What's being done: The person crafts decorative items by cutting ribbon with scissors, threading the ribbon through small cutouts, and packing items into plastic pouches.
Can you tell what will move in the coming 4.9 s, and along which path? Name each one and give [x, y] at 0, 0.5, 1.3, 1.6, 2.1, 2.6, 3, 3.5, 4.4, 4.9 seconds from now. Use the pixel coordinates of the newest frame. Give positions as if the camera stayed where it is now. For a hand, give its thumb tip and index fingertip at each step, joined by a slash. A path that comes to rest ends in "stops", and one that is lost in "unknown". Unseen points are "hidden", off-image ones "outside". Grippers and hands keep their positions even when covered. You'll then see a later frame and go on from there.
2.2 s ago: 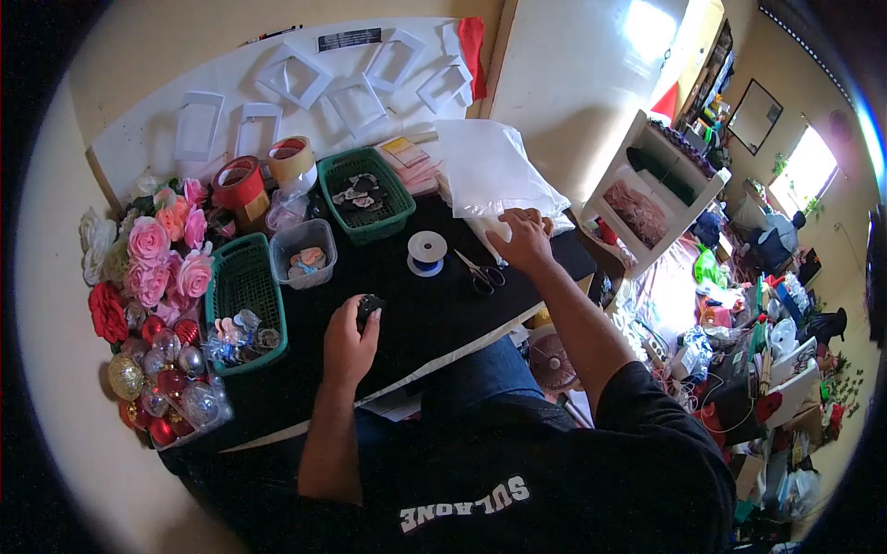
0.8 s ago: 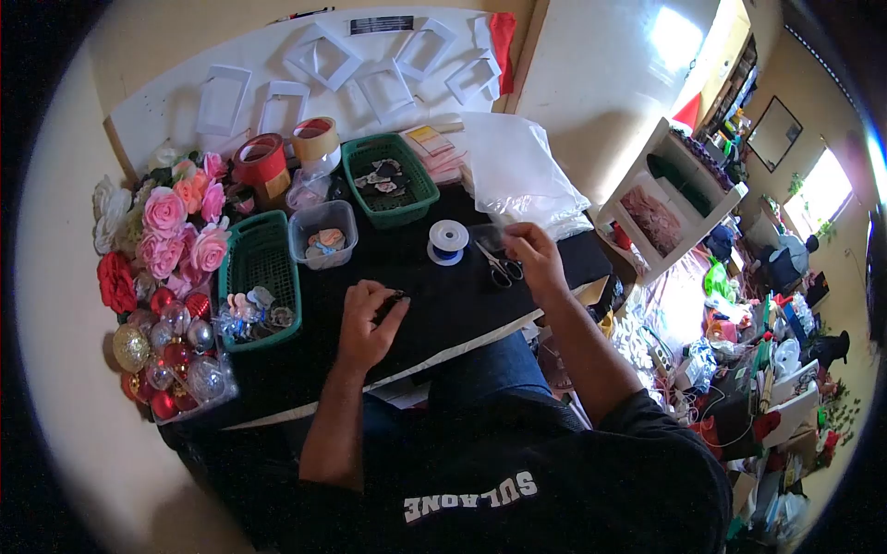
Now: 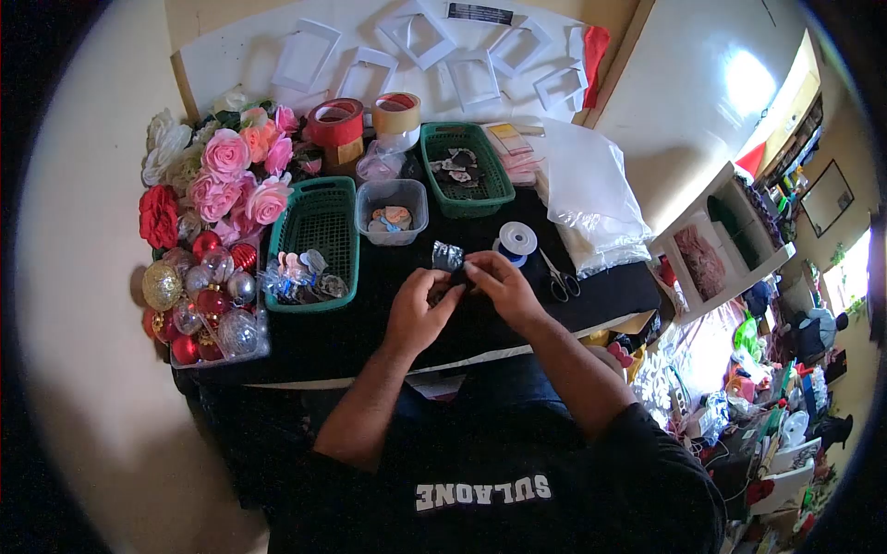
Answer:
black-backed printed figure cutout: [455, 283] [462, 277] [471, 254] [478, 248] [477, 250] [474, 259] [483, 263] [483, 269] [470, 273] [464, 272]
small clear plastic pouch: [446, 262] [430, 257] [438, 262] [446, 266] [449, 271] [451, 277] [452, 281] [449, 276] [456, 296] [453, 296]
left hand: [458, 291]/[451, 281] [436, 276]/[427, 264] [438, 270]/[431, 270] [437, 270]/[436, 267] [443, 271]/[441, 275] [442, 283]/[436, 272] [445, 278]/[441, 283] [440, 272]/[440, 282] [451, 283]/[447, 288] [449, 285]/[445, 278]
right hand: [470, 270]/[468, 264] [474, 271]/[473, 260] [480, 268]/[479, 262] [488, 261]/[483, 256] [492, 259]/[488, 258] [487, 260]/[485, 255] [500, 258]/[494, 257] [501, 260]/[497, 261] [485, 264]/[489, 264] [483, 270]/[479, 263]

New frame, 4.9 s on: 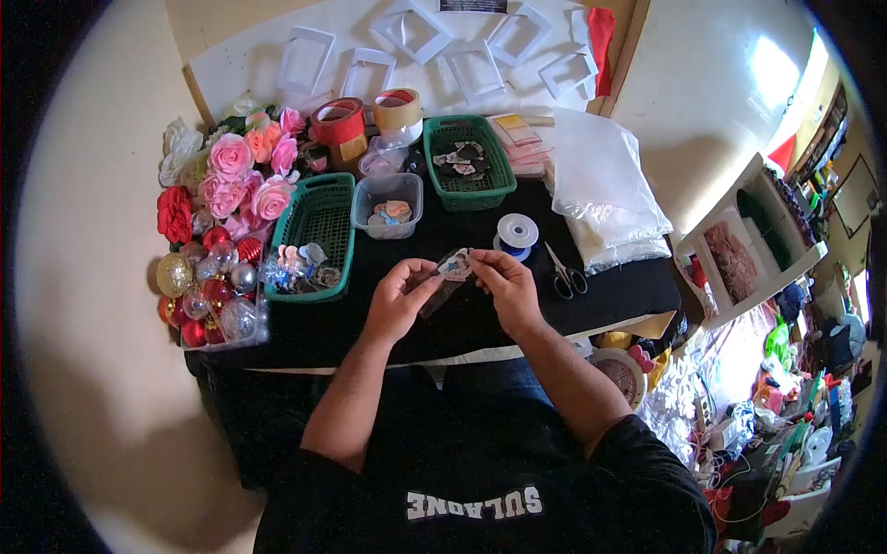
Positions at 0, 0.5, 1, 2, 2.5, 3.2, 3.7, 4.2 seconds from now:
black-backed printed figure cutout: [456, 265] [451, 266] [442, 272] [434, 288] [434, 274] [430, 276] stops
small clear plastic pouch: [441, 289] [438, 289] [437, 285] [442, 279] [435, 260] [429, 265] stops
left hand: [437, 277]/[435, 271] [438, 281]/[436, 265] [437, 280]/[435, 265] [430, 277]/[431, 264] [440, 284]/[426, 266] [497, 297]/[493, 286] [544, 265]/[544, 250] [540, 270]/[533, 269]
right hand: [474, 263]/[471, 256] [472, 267]/[470, 262] [461, 279]/[463, 270] [452, 285]/[450, 281] [468, 270]/[474, 261] [571, 280]/[580, 266] [569, 287]/[577, 271] [570, 287]/[578, 273]

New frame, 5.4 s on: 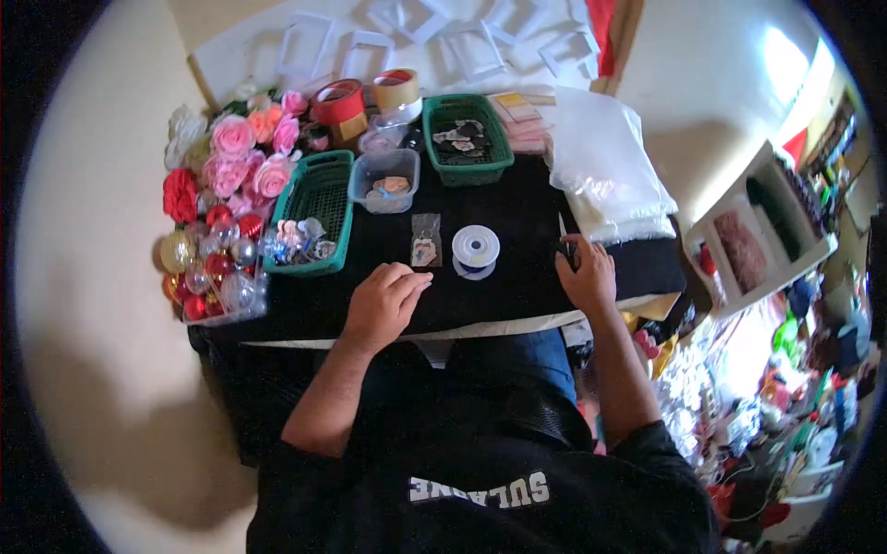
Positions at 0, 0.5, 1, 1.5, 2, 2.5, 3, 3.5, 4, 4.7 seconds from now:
white spool of blue ribbon: [475, 252] [475, 252] [466, 252] [480, 245] [480, 245] [480, 245] [480, 245] [480, 245] [488, 229] [531, 205]
black-handled scissors: [567, 245] [554, 242] [451, 257] [483, 276] [485, 315] [476, 299] [471, 297] [551, 241] stops
left hand: [423, 287]/[425, 277] [407, 288]/[401, 282] [407, 287]/[404, 281] [407, 283]/[402, 280] [406, 283]/[403, 281] [409, 284]/[405, 279] [408, 283]/[404, 280] [405, 283]/[402, 280] [405, 283]/[403, 279] [409, 288]/[411, 279]
right hand: [561, 258]/[568, 241] [542, 252]/[551, 239] [453, 281]/[455, 249] [475, 295]/[476, 255] [490, 298]/[470, 320] [469, 282]/[460, 300] [460, 299]/[457, 300] [552, 251]/[555, 237] [488, 256]/[473, 242] [443, 286]/[445, 276]

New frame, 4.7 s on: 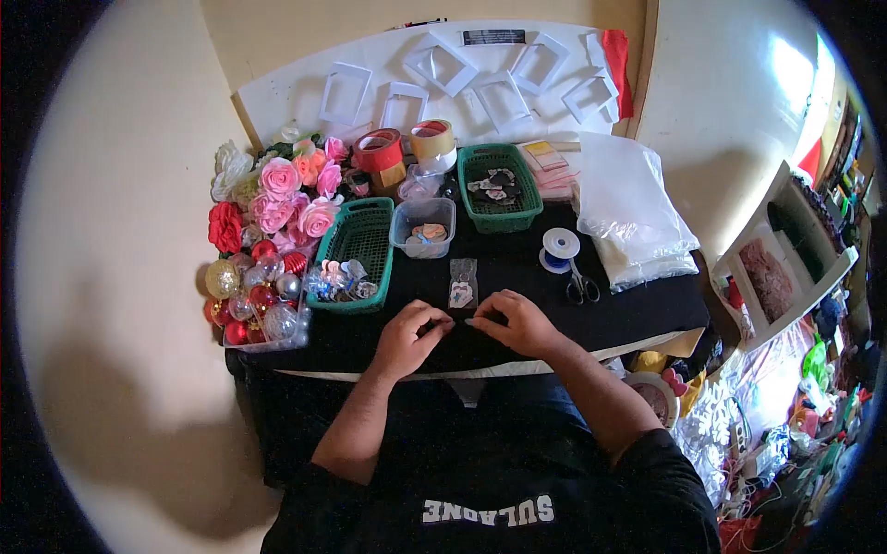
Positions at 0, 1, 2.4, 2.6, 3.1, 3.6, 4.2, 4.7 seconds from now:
short blue ribbon piece: [460, 323] [511, 277] [510, 276] [508, 278] [460, 289] stops
small peach paper cutout: hidden hidden [441, 192] [461, 273] [454, 292] stops
left hand: [445, 328]/[447, 319] [435, 232]/[420, 219] [436, 186]/[431, 193] [458, 277]/[452, 279] [454, 298]/[450, 292] stops
right hand: [477, 326]/[479, 317] [504, 286]/[508, 284] [503, 284]/[507, 283] [502, 285]/[506, 283] [469, 323]/[472, 315] stops

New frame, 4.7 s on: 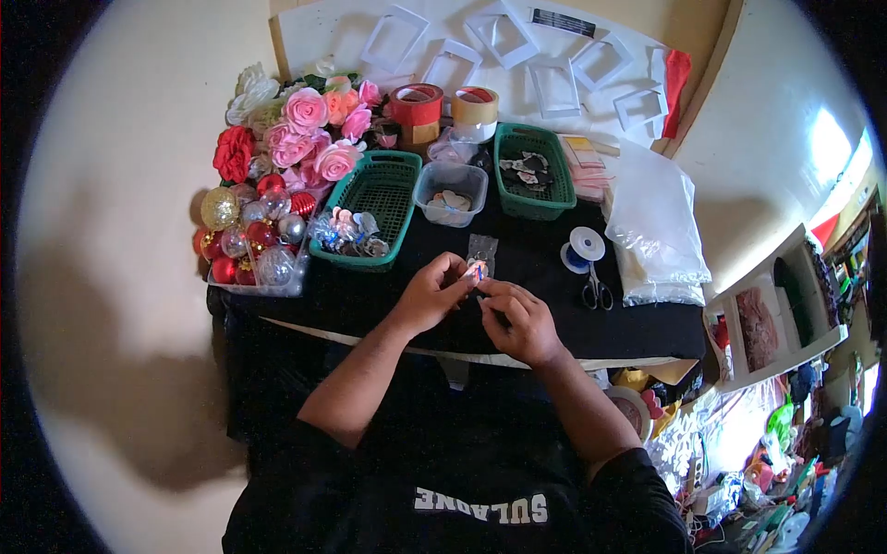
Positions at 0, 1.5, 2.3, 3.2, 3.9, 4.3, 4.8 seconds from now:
short blue ribbon piece: [480, 274] [483, 277] [485, 281] [499, 273] [510, 241] [493, 252] [483, 257]
small peach paper cutout: [475, 273] [477, 273] [478, 285] [489, 286] [514, 281] [507, 286] [502, 287]
left hand: [475, 279]/[468, 274] [481, 282]/[476, 273] [478, 289]/[484, 272] [481, 297]/[483, 273] [474, 293]/[473, 272] [468, 285]/[464, 259] [471, 272]/[469, 269]
right hand: [485, 309]/[490, 300] [491, 306]/[497, 297] [486, 304]/[490, 287] [492, 292]/[499, 284] [517, 267]/[519, 264] [510, 272]/[506, 266] [504, 277]/[508, 260]

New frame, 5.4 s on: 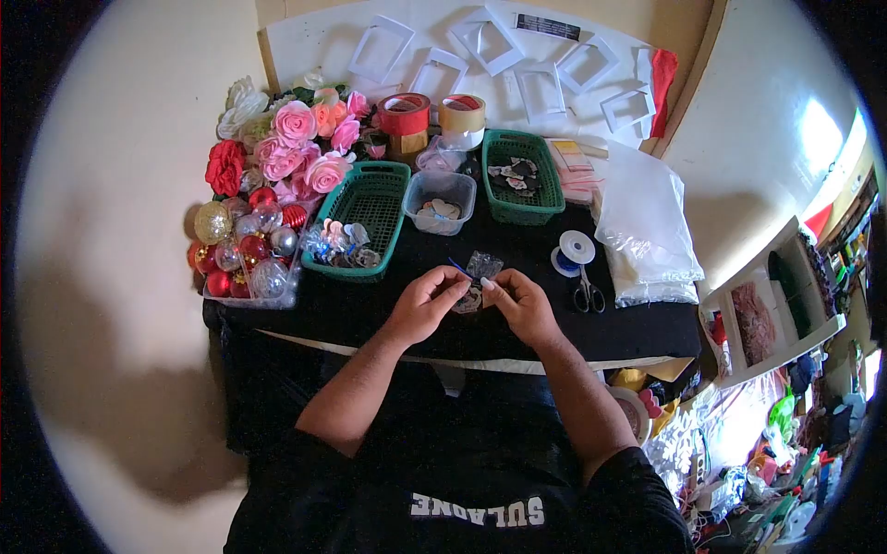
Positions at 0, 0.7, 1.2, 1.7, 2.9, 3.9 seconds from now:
short blue ribbon piece: [462, 270] [462, 284] [461, 288] [470, 288] [471, 291] [479, 285]
left hand: [463, 285]/[467, 283] [470, 293]/[471, 281] [468, 297]/[470, 287] [464, 291]/[466, 288] [458, 282]/[453, 264] [467, 290]/[479, 281]

